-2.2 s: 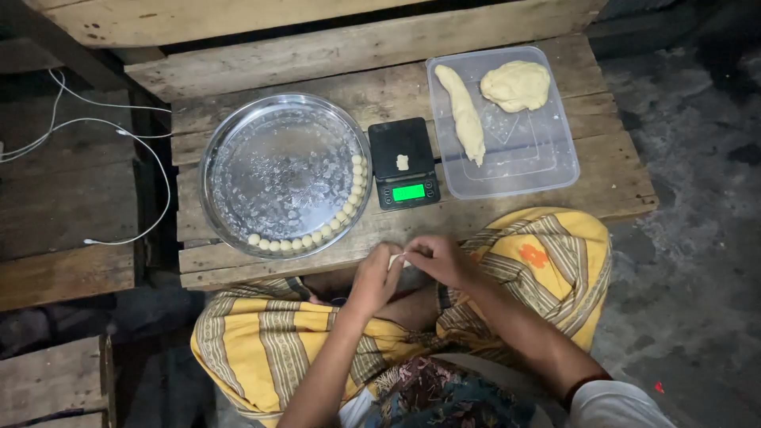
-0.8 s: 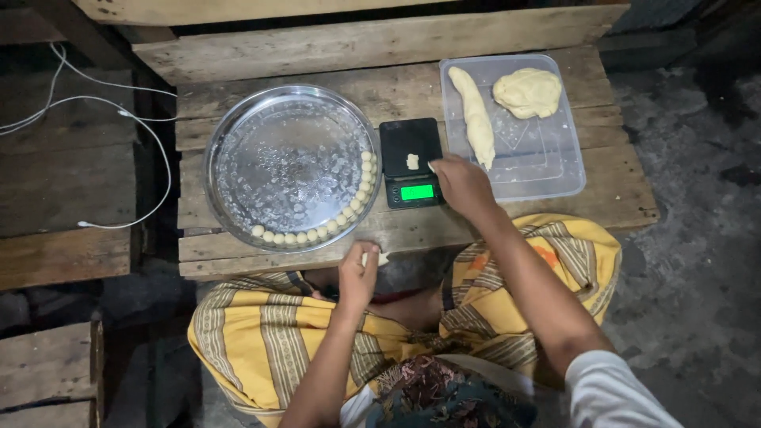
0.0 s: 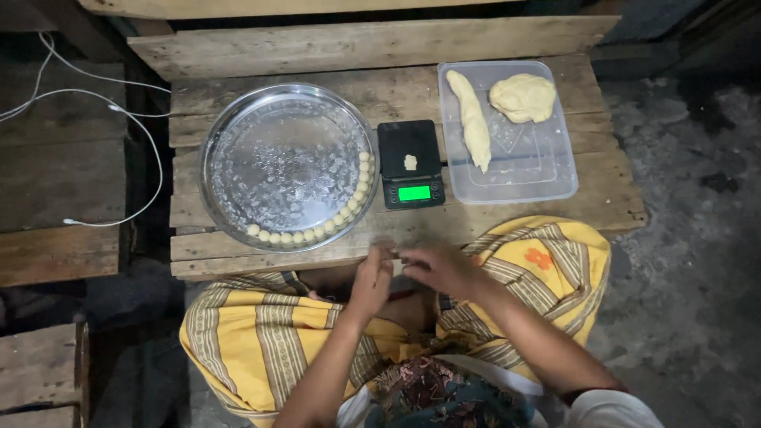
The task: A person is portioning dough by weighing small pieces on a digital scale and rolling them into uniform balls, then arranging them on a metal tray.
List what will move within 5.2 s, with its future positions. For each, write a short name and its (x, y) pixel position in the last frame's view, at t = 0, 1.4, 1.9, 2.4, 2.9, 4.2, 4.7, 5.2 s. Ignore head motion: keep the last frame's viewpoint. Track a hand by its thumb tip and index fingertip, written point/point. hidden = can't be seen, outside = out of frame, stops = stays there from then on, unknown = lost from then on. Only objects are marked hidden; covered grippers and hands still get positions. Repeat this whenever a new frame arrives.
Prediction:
irregular dough scrap: (396, 264) (407, 273) (408, 271) (402, 264) (386, 254) (403, 264) (404, 260) (468, 199)
left hand: (386, 260)/(391, 259) (412, 276)/(408, 274) (403, 271)/(408, 268) (408, 266)/(406, 260) (391, 250)/(387, 255) (396, 263)/(402, 248) (404, 263)/(406, 244) (410, 265)/(404, 242)
right hand: (400, 264)/(397, 251) (412, 262)/(416, 270) (411, 261)/(410, 267) (407, 261)/(408, 262) (445, 217)/(444, 218) (414, 280)/(412, 257) (412, 264)/(412, 257) (476, 201)/(476, 199)

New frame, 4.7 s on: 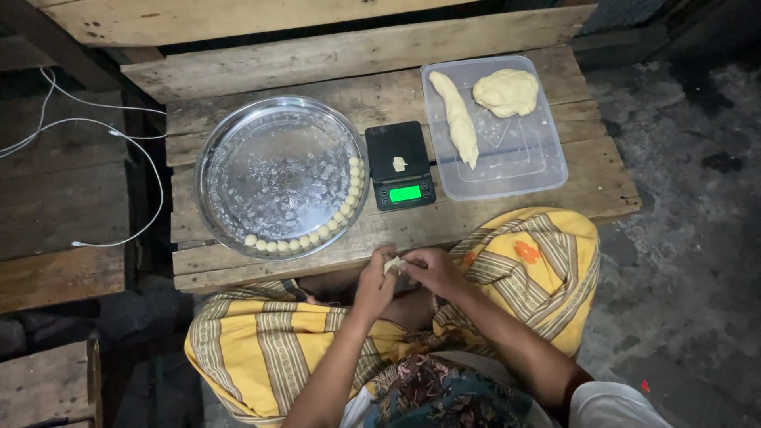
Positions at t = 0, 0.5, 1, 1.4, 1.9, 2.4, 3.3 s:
small dough portion (first ball): (400, 164) (400, 164) (400, 164) (395, 186) (389, 217) hidden hidden
irregular dough scrap: (394, 264) (453, 200) (456, 190) (458, 182) stops
left hand: (394, 267)/(395, 248) (400, 268)/(394, 246) (384, 260)/(386, 253) (340, 323)/(337, 291) (338, 228)/(352, 209) (391, 229)/(417, 241) (392, 269)/(420, 238)
right hand: (403, 267)/(404, 261) (461, 201)/(462, 199) (423, 180)/(421, 168) (395, 174)/(392, 163) (388, 216)/(393, 204) (402, 295)/(412, 230) (414, 302)/(422, 253)

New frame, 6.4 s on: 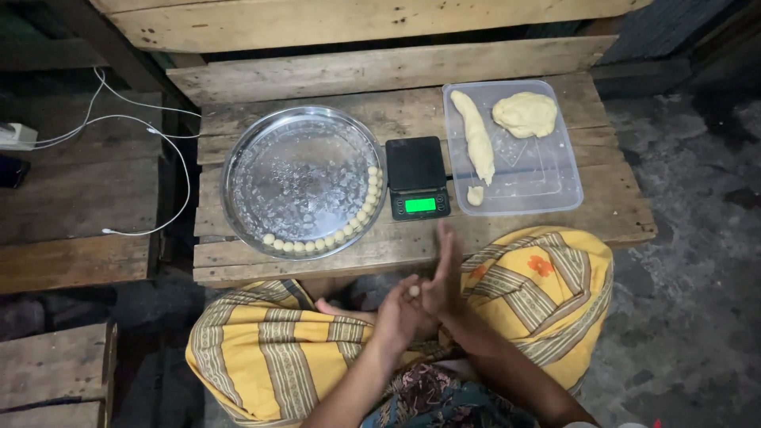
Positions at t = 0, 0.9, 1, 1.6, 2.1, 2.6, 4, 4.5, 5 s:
small dough portion (first ball): (414, 290) (357, 159) (364, 161) (375, 161) stops
irregular dough scrap: (476, 195) (476, 195) (476, 195) (476, 195) (476, 195) (479, 200) (409, 278) (362, 267) (364, 267)
small dough portion (second ball): hidden hidden hidden hidden hidden hidden hidden (460, 231) (416, 167)
left hand: (405, 282)/(415, 276) (364, 162)/(359, 157) (366, 162)/(363, 156) (370, 168)/(375, 155) (482, 260)/(486, 250) (484, 260)/(490, 240) (419, 271)/(407, 279) (347, 251)/(368, 263) (368, 254)/(368, 268)
right hand: (419, 292)/(446, 232) (398, 281)/(430, 233) (416, 270)/(429, 230) (411, 267)/(424, 230) (494, 193)/(497, 179) (486, 199)/(482, 196) (414, 285)/(415, 279) (464, 234)/(465, 224) (415, 172)/(418, 162)

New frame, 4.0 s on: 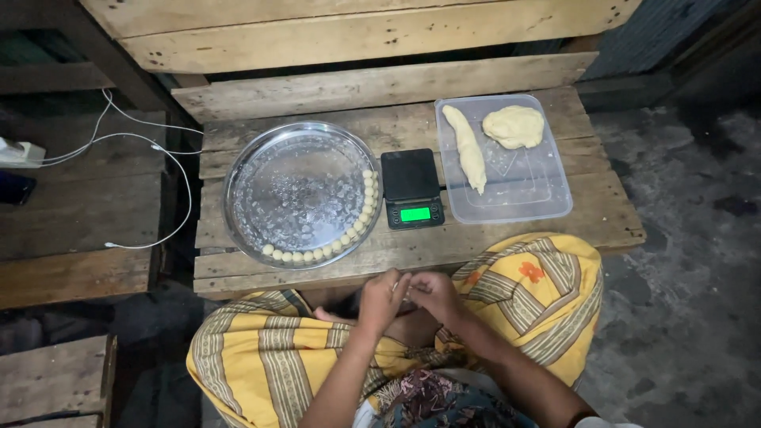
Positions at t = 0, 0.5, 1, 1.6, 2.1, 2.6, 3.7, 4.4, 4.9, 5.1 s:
irregular dough scrap: (401, 287) (354, 277) (356, 277) (380, 278) (395, 283) (395, 277) (381, 276) (403, 300) (411, 289) (418, 279)
small dough portion (second ball): hidden (449, 238) (405, 178) stops
left hand: (409, 278)/(398, 287) (339, 261)/(360, 273) (360, 264)/(360, 277) (377, 277)/(384, 274) (398, 280)/(399, 264) (400, 273)/(398, 275) (372, 264)/(383, 261) (401, 285)/(399, 288) (403, 275)/(404, 271) (409, 278)/(414, 272)
right hand: (406, 294)/(406, 287) (452, 241)/(452, 231) (404, 184)/(407, 174) (415, 251)/(415, 237) (405, 292)/(407, 285) (411, 277)/(411, 281) (409, 226)/(412, 227) (403, 292)/(403, 291) (410, 281)/(412, 277) (422, 272)/(422, 267)

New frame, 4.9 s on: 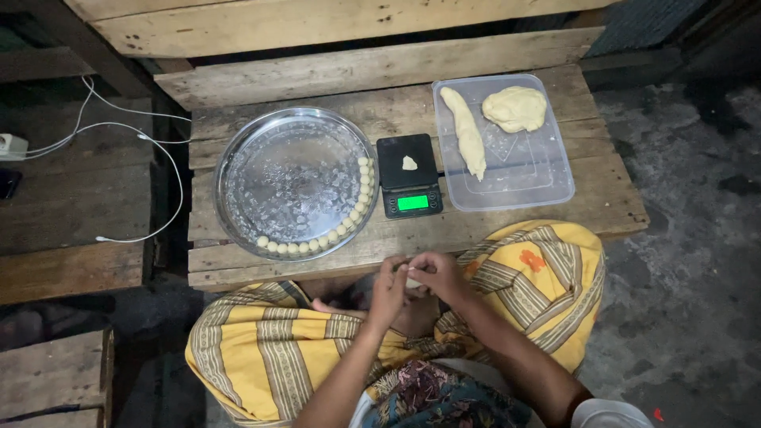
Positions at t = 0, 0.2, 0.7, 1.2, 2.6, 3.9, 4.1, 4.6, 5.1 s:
irregular dough scrap: (411, 279) (418, 270) (405, 281) (390, 271) (466, 185) (448, 201) (447, 202) (443, 198) (459, 183)
left hand: (402, 266)/(404, 261) (409, 269)/(414, 263) (408, 274)/(409, 272) (383, 262)/(390, 264) (399, 270)/(400, 262) (406, 267)/(408, 262) (407, 268)/(407, 263) (409, 272)/(407, 264) (411, 275)/(408, 265)
right hand: (410, 271)/(412, 267) (422, 262)/(422, 256) (413, 273)/(410, 275) (424, 175)/(418, 180) (471, 186)/(469, 180) (456, 204)/(461, 205) (464, 194)/(465, 196) (444, 215)/(446, 214) (453, 199)/(455, 196)

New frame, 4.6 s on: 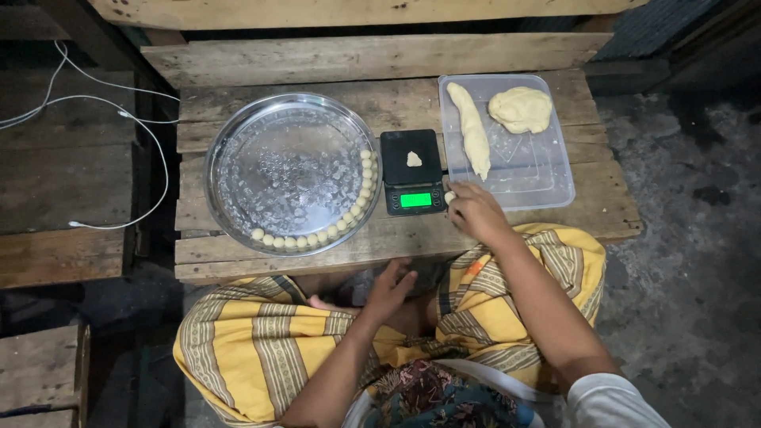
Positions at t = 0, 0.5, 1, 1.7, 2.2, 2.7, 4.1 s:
irregular dough scrap: (451, 197) (466, 182) (476, 184) stops
small dough portion (second ball): (414, 159) (414, 159) (414, 159) (414, 159) (451, 206) hidden hidden
left hand: (412, 271)/(409, 262) (414, 274)/(410, 263) (412, 275)/(410, 263) (415, 160)/(421, 141) (453, 208)/(454, 203) (455, 278)/(467, 248) (442, 265)/(439, 240)
right hand: (451, 215)/(454, 214) (460, 198)/(462, 195) (422, 158)/(422, 162) (466, 220)/(465, 216) (473, 213)/(476, 190) (481, 304)/(497, 229) (425, 256)/(443, 216)

